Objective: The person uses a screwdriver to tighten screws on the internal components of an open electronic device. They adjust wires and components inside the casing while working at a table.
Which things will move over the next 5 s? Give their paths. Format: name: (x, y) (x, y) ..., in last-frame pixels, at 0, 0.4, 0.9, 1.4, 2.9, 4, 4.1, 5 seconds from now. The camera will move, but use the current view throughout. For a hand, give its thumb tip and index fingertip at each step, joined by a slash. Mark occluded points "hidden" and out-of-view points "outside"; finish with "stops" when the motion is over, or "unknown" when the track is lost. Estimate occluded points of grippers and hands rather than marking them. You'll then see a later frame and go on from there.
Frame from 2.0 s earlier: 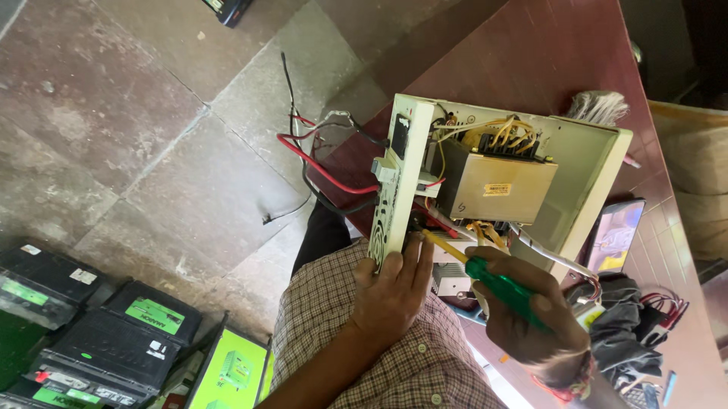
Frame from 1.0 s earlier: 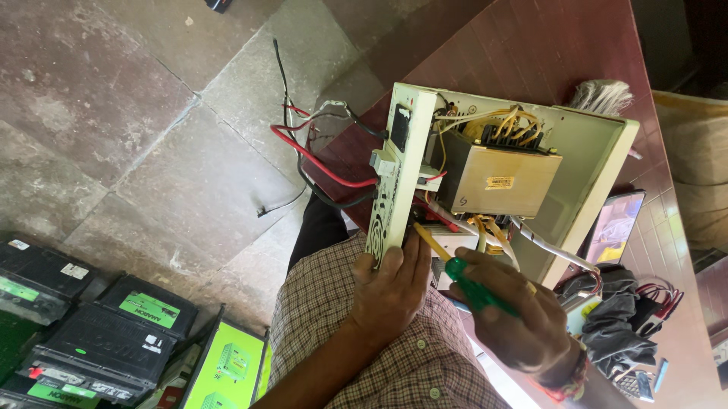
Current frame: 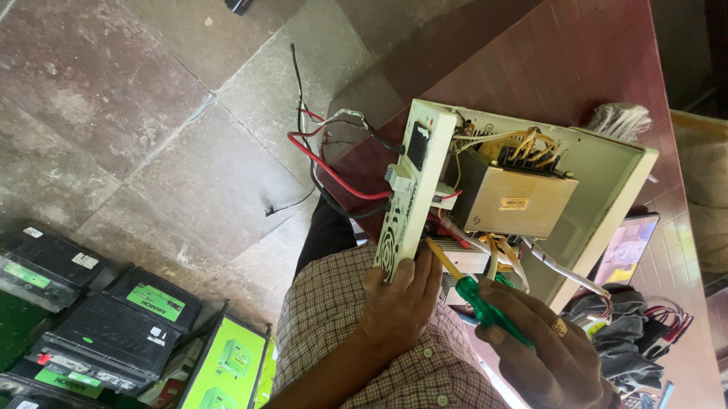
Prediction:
green-handled screwdriver: (475, 295) (478, 290) (468, 291) (449, 302) (438, 303) (459, 297) (468, 288) (464, 301)
left hand: (432, 282)/(432, 254) (432, 281)/(433, 250) (436, 281)/(434, 256) (435, 287)/(435, 246) (433, 273)/(438, 245) (441, 279)/(444, 247) (439, 285)/(441, 248) (444, 292)/(440, 273)
right hand: (496, 317)/(502, 315) (485, 311)/(504, 306) (470, 314)/(485, 306) (449, 346)/(434, 326) (435, 359)/(424, 339) (480, 353)/(473, 321) (498, 341)/(484, 310) (475, 347)/(509, 334)

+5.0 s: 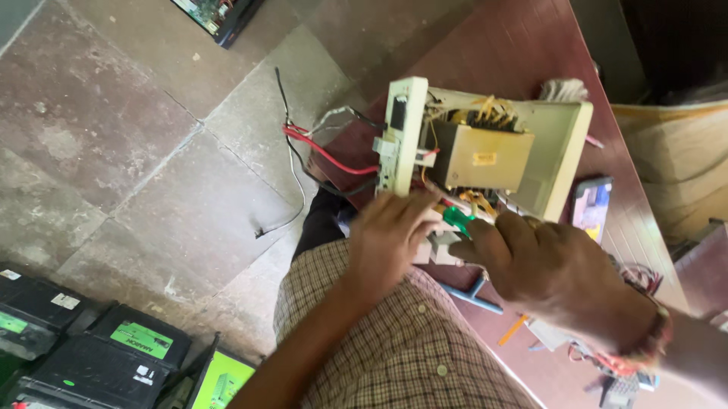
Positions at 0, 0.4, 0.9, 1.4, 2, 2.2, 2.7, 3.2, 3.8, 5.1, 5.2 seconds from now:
green-handled screwdriver: (456, 218) (458, 240) (450, 252) (452, 251) (458, 260) (455, 262) (456, 255) (463, 265) (460, 262) (589, 353) (570, 336)
open cream inverter case with transformer: (480, 170) (479, 191) stops
left hand: (437, 225)/(432, 202) (432, 223)/(444, 216) (429, 244)/(435, 231) (436, 248)/(437, 232) (441, 240)/(447, 232) (436, 249)/(446, 237) (434, 243)/(445, 232) (442, 240)/(457, 236) (435, 233)/(461, 232) (552, 320)/(544, 319) (533, 305)/(538, 303)
right hand: (472, 254)/(498, 239) (498, 283)/(484, 259) (473, 298)/(500, 288) (461, 290)/(498, 277) (481, 316)/(499, 294) (463, 301)/(495, 288) (467, 296)/(513, 299) (481, 318)/(514, 284) (474, 323)/(497, 309) (624, 396)/(638, 386) (604, 370)/(615, 364)

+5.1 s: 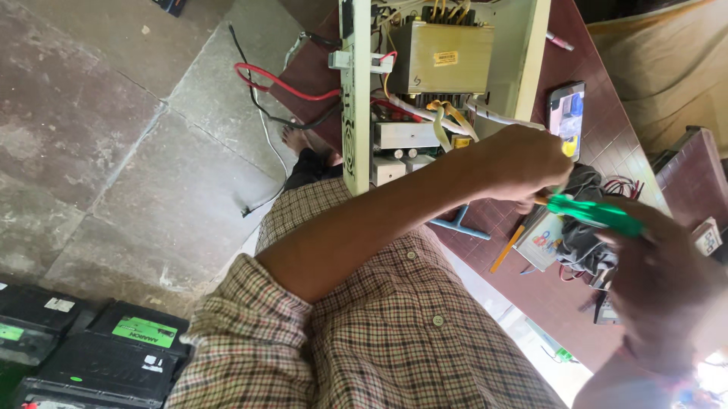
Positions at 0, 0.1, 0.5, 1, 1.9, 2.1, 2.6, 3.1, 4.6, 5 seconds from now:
green-handled screwdriver: (572, 208) (552, 201) (537, 193) (533, 191) (532, 186) (530, 186) (527, 192) (522, 191) (536, 200) (547, 180)
left hand: (533, 198)/(524, 198) (513, 193)/(517, 189) (508, 174)/(503, 175) (509, 168)/(502, 170) (505, 180)/(509, 174) (505, 175)/(506, 174) (506, 177)/(498, 177) (500, 182)/(505, 175) (510, 187)/(515, 167) (522, 176)/(518, 159)
right hand: (613, 229)/(622, 211) (589, 214)/(596, 199) (567, 203)/(570, 192) (557, 199)/(567, 189) (564, 189)/(568, 175) (551, 219)/(584, 181) (549, 208)/(564, 200) (546, 208)/(572, 217) (542, 220)/(564, 202) (583, 191)/(593, 170)

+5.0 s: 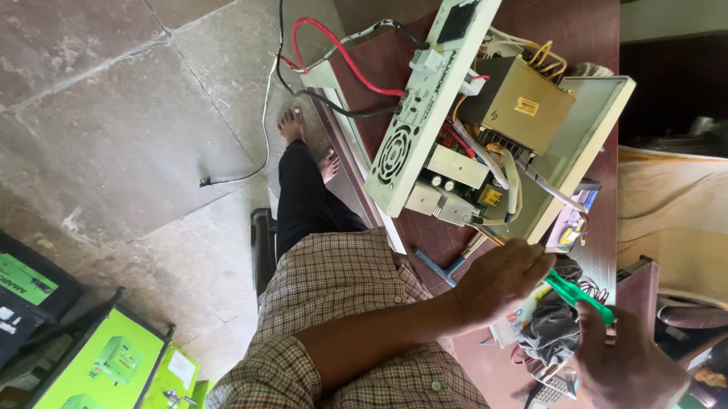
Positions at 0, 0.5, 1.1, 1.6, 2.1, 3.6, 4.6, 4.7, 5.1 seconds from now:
green-handled screwdriver: (562, 286) (557, 276) (566, 271) (563, 277) (564, 284) (449, 339) (368, 254) (365, 253) (361, 251)
open cream inverter case with transformer: (498, 128) (498, 128) (498, 128) (498, 128) (498, 128) (498, 128) (509, 161) stops
left hand: (540, 272)/(546, 254) (540, 272)/(545, 248) (542, 267)/(548, 245) (541, 278)/(553, 244) (533, 274)/(546, 258) (424, 323)/(446, 314) (363, 249)/(374, 223) (357, 247)/(372, 218) (358, 247)/(370, 216)
right hand: (591, 311)/(607, 294) (590, 307)/(615, 294) (591, 308)/(608, 293) (587, 311)/(605, 296) (594, 314)/(613, 304) (539, 272)/(540, 269) (393, 215)/(387, 216) (390, 214)/(385, 216) (388, 210)/(391, 212)

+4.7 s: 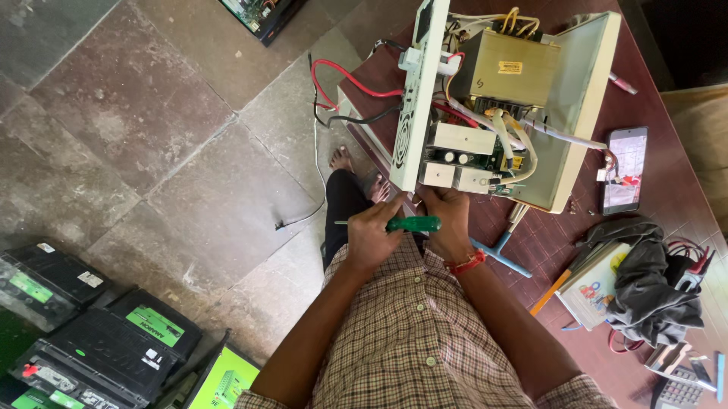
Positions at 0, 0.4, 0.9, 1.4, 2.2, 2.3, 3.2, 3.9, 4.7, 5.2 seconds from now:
green-handled screwdriver: (404, 224) (401, 225) (404, 221) (402, 218) (402, 218) (401, 217) (476, 236) (458, 139) (445, 135) (444, 131)
open cream inverter case with transformer: (499, 105) (499, 103) (497, 103) (499, 100) (498, 101) (499, 100) (479, 98) stops
left hand: (397, 222)/(402, 190) (398, 224)/(400, 191) (399, 224)/(401, 189) (399, 220)/(401, 185) (397, 218)/(400, 184) (397, 218)/(401, 184) (464, 257)/(465, 221) (441, 161)/(445, 141) (435, 149)/(435, 132) (431, 147)/(432, 134)
right hand: (418, 186)/(414, 189) (415, 183)/(417, 183) (414, 179)/(416, 182) (419, 178)/(416, 177) (421, 179)/(419, 176) (422, 177)/(418, 177) (484, 242)/(490, 215) (473, 140)/(474, 118) (461, 131)/(450, 117) (458, 129)/(448, 114)

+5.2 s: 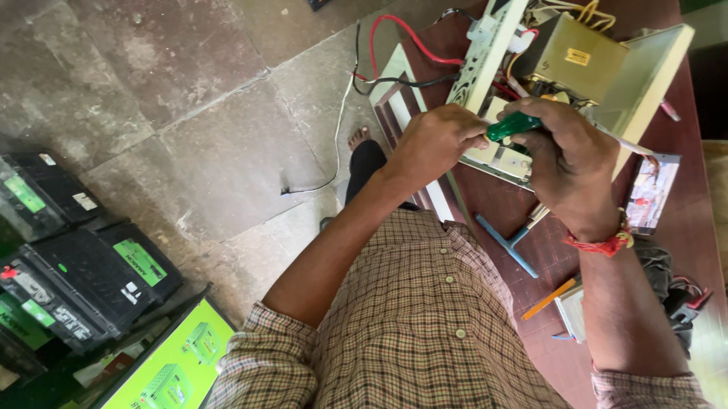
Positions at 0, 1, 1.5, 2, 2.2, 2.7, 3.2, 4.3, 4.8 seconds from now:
green-handled screwdriver: (506, 127) (505, 129) (507, 131) (507, 129) (502, 129) (489, 145) (492, 152) (482, 146) (490, 158)
open cream inverter case with transformer: (559, 85) (553, 90) (553, 91) (554, 92) (551, 91) (549, 93) (551, 95) (580, 88) (580, 88)
left hand: (482, 144)/(488, 130) (454, 170)/(447, 160) (456, 160)/(453, 151) (458, 160)/(452, 157) (455, 160)/(452, 160) (455, 161)/(450, 160) (453, 161)/(448, 163) (474, 158)/(471, 145) (468, 161)/(473, 149)
right hand: (527, 126)/(525, 106) (527, 125)/(524, 107) (529, 128)/(527, 113) (525, 124)/(527, 108) (523, 125)/(519, 110) (492, 156)/(504, 130) (497, 165)/(506, 145) (527, 175)/(504, 142) (516, 197)/(504, 153)

